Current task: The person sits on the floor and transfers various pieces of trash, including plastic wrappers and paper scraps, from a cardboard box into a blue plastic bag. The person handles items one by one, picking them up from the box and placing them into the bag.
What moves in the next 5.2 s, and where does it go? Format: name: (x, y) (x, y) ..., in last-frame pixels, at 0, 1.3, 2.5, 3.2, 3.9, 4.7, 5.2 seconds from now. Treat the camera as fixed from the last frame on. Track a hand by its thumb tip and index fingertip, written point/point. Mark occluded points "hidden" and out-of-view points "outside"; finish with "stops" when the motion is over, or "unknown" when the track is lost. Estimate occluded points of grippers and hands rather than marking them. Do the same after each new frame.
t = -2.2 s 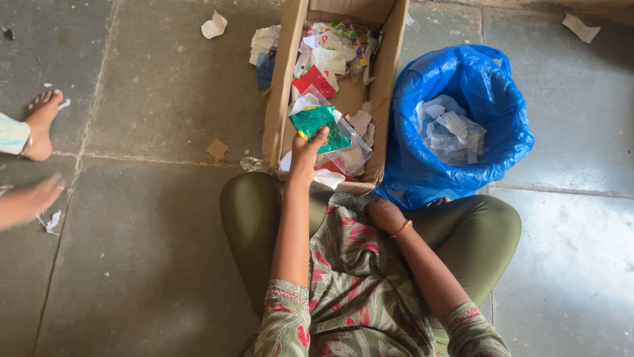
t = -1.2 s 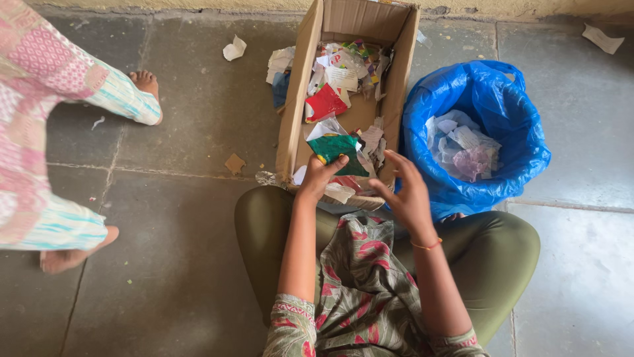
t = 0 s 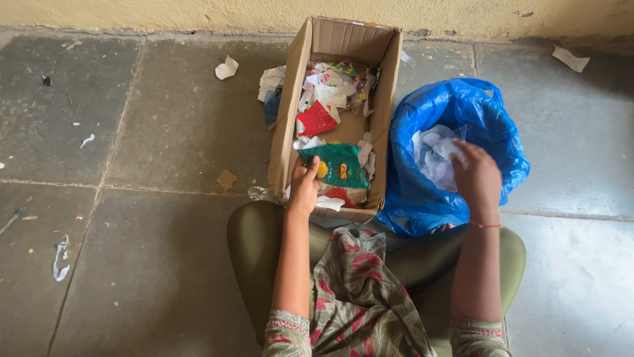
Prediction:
green wrapper: (335, 165) (455, 168) stops
red wrapper: (316, 119) (324, 110) (304, 171) stops
clear wrapper with pale green print: hidden hidden hidden (363, 140) (354, 128) (430, 145) (426, 147)
left hand: (316, 158)/(318, 149) (336, 122)/(316, 107) (332, 105)/(339, 98) (356, 148)/(346, 127) (343, 161)/(338, 147) (334, 157)/(326, 146) (337, 158)/(329, 151)
right hand: (452, 158)/(452, 145) (450, 162)/(457, 144) (442, 158)/(444, 150) (379, 173)/(397, 146) (371, 143)/(374, 145) (439, 157)/(453, 138) (354, 191)/(342, 183)

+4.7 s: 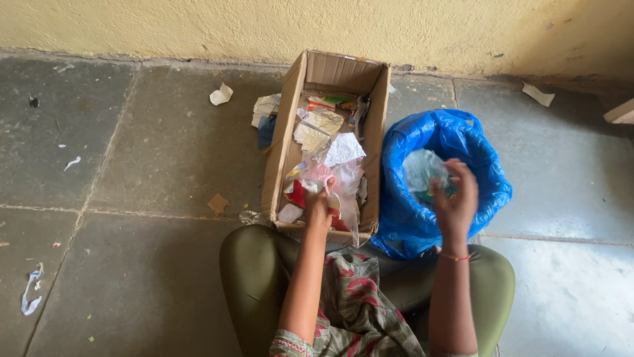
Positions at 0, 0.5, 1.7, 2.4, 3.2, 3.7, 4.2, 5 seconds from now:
white crinkled paper piece: (344, 150) (346, 151) (400, 182) (448, 197) (448, 197) (448, 197) hidden hidden
clear plastic film: (347, 183) (347, 183) (377, 195) (380, 202) (463, 171) (434, 182) (434, 182) hidden
clear wrapper with pink print: (319, 177) (321, 175) (349, 191) (357, 191) (355, 189) (351, 186) (365, 181) (434, 197)
clear pouch with holographic strip: hidden hidden (357, 182) (362, 186) (364, 178) (358, 174) (346, 166) (344, 171)
left hand: (331, 180)/(323, 169) (334, 181)/(326, 174) (358, 202)/(357, 183) (362, 204)/(362, 184) (363, 200)/(359, 182) (359, 194)/(356, 180) (347, 183)/(341, 172) (346, 186)/(338, 173)
right hand: (434, 182)/(447, 164) (354, 213)/(343, 206) (392, 183)/(403, 169) (395, 192)/(411, 168) (468, 174)/(490, 166) (387, 205)/(407, 183) (391, 198)/(390, 190) (327, 269)/(335, 231)

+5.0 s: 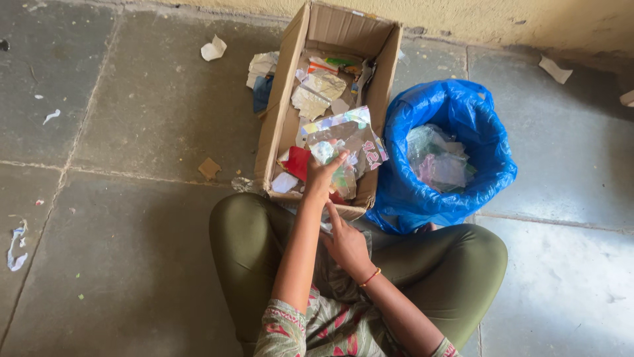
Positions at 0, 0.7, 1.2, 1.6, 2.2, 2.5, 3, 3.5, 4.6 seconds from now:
clear pouch with holographic strip: (344, 139) (339, 140) (361, 153) (413, 133) (431, 148) (428, 155) (430, 158) (430, 158) hidden
clear wrapper with green patch: (343, 179) (341, 180) (345, 186) (341, 178) (340, 174) (341, 173) (345, 165) (353, 179) (438, 156)
white paper scrap: (323, 152) (319, 152) (335, 157) (325, 154) (322, 153) (322, 153) (327, 153) (345, 156) (331, 157)
left hand: (344, 155)/(336, 141) (341, 156)/(331, 142) (356, 166)/(352, 155) (342, 155)/(339, 146) (338, 153)/(333, 145) (338, 153)/(333, 145) (341, 154)/(343, 140) (355, 165)/(354, 150) (348, 160)/(347, 152)
right hand: (321, 239)/(331, 201) (387, 195)/(386, 190) (377, 174)/(395, 150) (432, 159)/(437, 149) (423, 167)/(427, 144) (411, 168)/(409, 151) (416, 144)/(421, 131) (366, 175)/(371, 155) (444, 151)/(484, 146)

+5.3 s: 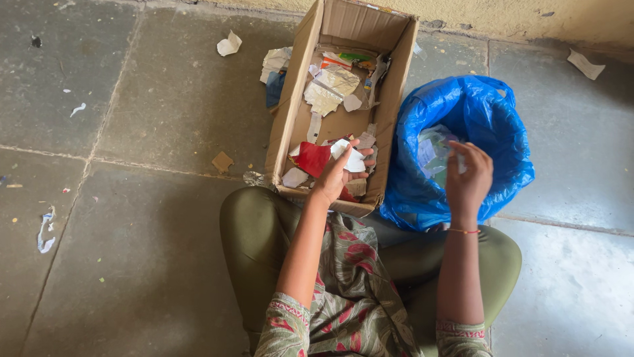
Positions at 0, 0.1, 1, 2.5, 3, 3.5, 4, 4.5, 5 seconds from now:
red wrapper: (312, 158) (312, 158) (312, 158) (346, 145) hidden hidden hidden hidden hidden
white paper scrap: (348, 156) (350, 156) (435, 150) (441, 156) stops
left hand: (348, 147)/(359, 141) (350, 147)/(365, 144) (373, 170)/(375, 168) (339, 193)/(351, 159) (366, 183)/(364, 182) (353, 174)/(362, 169) (354, 183)/(360, 172) stops
right hand: (452, 152)/(453, 144) (427, 158)/(429, 148) (444, 155)/(448, 152) (356, 191)/(360, 192) (358, 191)/(364, 195) (362, 186)/(368, 172) (372, 182)/(369, 171) (376, 180)/(383, 167) (375, 186)/(374, 175)

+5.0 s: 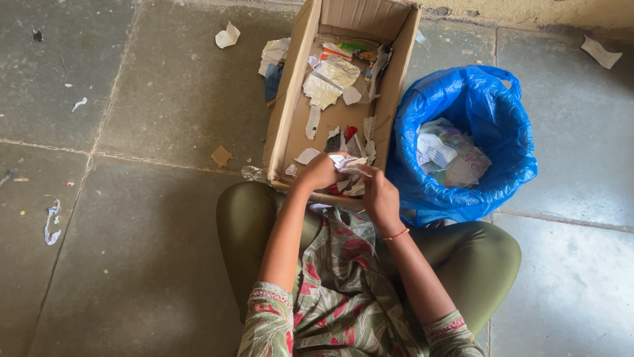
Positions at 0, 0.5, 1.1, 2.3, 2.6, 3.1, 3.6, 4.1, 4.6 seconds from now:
brown and white card scrap: (364, 171) (434, 153) (469, 155) (435, 153) (435, 153) (435, 153) (435, 153) hidden hidden
square white card scrap: hidden hidden hidden hidden hidden hidden hidden (426, 156) (483, 143)
right hand: (367, 180)/(365, 169) (442, 155)/(452, 157) (466, 151)/(483, 170) (347, 184)/(367, 151) (354, 181)/(362, 158) (362, 177)/(364, 172) (368, 175)/(371, 171) (437, 158)/(443, 156) (475, 162)/(503, 149)

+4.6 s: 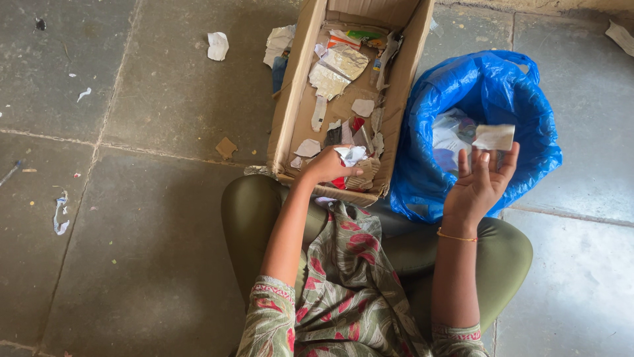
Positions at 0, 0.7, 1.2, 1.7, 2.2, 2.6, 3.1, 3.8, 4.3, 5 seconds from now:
blue plastic bag: (480, 133) (480, 133) (474, 120) (487, 132) (478, 129) (479, 133) stops
bunch of paper and cardboard scraps: (354, 158) (350, 157) (353, 149) (365, 151) (365, 152) (364, 150) (363, 152) (363, 157) (363, 156) (359, 153)
square white card scrap: (494, 137) (447, 134) stops
small brown cardboard scrap: hidden hidden hidden hidden hidden hidden hidden hidden (399, 159) (444, 164)
left hand: (361, 173)/(359, 156) (360, 171)/(357, 153) (366, 161)/(358, 144) (378, 164)/(372, 147) (378, 166)/(374, 145) (376, 164)/(372, 145) (377, 167)/(373, 148) (374, 178)/(376, 163) (372, 175)/(377, 153) (373, 171)/(375, 154)
right hand: (485, 156)/(515, 143) (418, 166)/(429, 143) (429, 169)/(421, 154) (427, 170)/(435, 146) (426, 176)/(429, 152) (424, 181)/(423, 160) (404, 174)/(411, 154) (380, 177)/(381, 162) (398, 166)/(407, 162) (389, 169)/(414, 145)

